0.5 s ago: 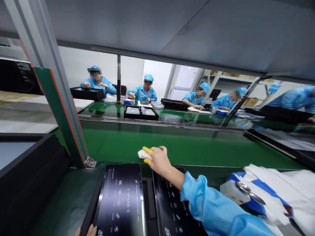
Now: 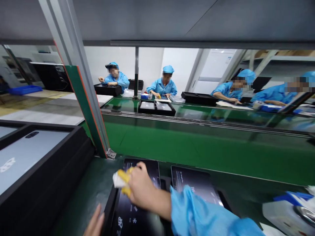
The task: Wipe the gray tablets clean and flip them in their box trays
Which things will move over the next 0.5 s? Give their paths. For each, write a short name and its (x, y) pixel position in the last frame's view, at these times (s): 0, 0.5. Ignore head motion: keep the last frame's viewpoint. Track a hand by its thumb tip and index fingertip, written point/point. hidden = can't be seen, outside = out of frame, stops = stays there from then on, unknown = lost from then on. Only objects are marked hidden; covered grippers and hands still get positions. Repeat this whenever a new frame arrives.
small white wiping cloth: (119, 180) (140, 164)
right hand: (122, 192)/(124, 184) (141, 177)/(142, 167)

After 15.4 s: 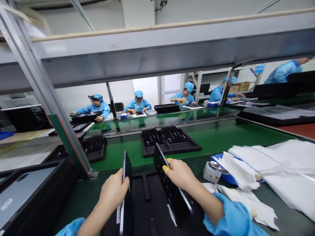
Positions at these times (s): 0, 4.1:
gray tablet: (124, 195) (116, 196)
gray tablet: (171, 184) (199, 188)
left hand: (125, 176)/(128, 176) (98, 190)/(96, 191)
right hand: (167, 167)/(167, 170) (194, 168)/(192, 168)

